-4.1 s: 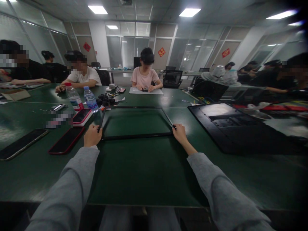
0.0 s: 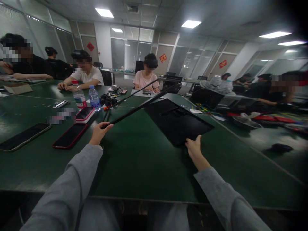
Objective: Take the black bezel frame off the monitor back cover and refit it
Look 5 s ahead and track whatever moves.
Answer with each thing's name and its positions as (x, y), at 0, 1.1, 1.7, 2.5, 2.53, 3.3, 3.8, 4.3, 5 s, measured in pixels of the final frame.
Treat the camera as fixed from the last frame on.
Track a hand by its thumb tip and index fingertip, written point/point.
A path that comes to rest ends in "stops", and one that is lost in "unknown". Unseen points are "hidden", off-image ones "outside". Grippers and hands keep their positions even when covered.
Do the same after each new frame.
black monitor bezel frame: (139, 103) (140, 115) (140, 119) (139, 119) stops
left hand: (113, 125)/(109, 124) (116, 131)/(113, 129) (112, 128)/(110, 126) (106, 126)/(104, 124) (106, 126)/(104, 124) (107, 127)/(103, 125) (105, 125)/(102, 125) (106, 125)/(102, 125) (101, 124)/(101, 127)

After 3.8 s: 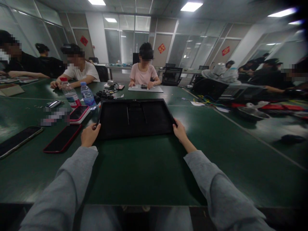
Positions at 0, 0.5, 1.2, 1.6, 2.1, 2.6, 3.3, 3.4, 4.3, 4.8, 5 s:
left hand: (100, 124)/(97, 125) (101, 125)/(97, 125) (96, 124)/(97, 127) (97, 124)/(97, 126) (97, 124)/(96, 122) (100, 124)/(99, 120) (124, 125)/(123, 121) (133, 127)/(133, 122) (124, 123)/(125, 119) (122, 124)/(119, 118) (122, 124)/(119, 118)
right hand: (172, 124)/(172, 118) (173, 125)/(173, 118) (173, 124)/(173, 118) (173, 123)/(173, 118) (174, 123)/(173, 118) (172, 124)/(173, 118) (153, 125)/(156, 116) (142, 126)/(144, 118) (145, 124)/(145, 120) (154, 122)/(157, 115) unknown

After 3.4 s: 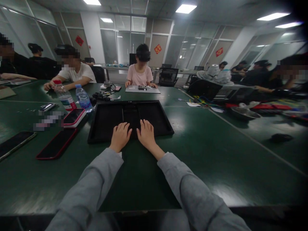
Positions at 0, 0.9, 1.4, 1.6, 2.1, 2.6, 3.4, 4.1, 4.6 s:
left hand: (130, 130)/(130, 124) (121, 126)/(121, 122) (119, 127)/(116, 120) (118, 127)/(116, 120) (116, 126)/(117, 124) (97, 125)/(92, 120) (95, 127)/(92, 124) stops
right hand: (139, 129)/(141, 121) (141, 126)/(142, 122) (151, 124)/(154, 117) unknown

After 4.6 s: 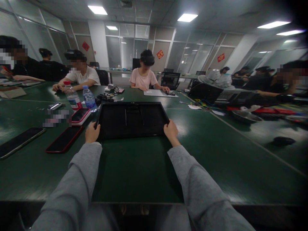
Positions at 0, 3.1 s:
black monitor bezel frame: (132, 119) (143, 113)
right hand: (168, 124)/(170, 120) (186, 119)/(190, 113)

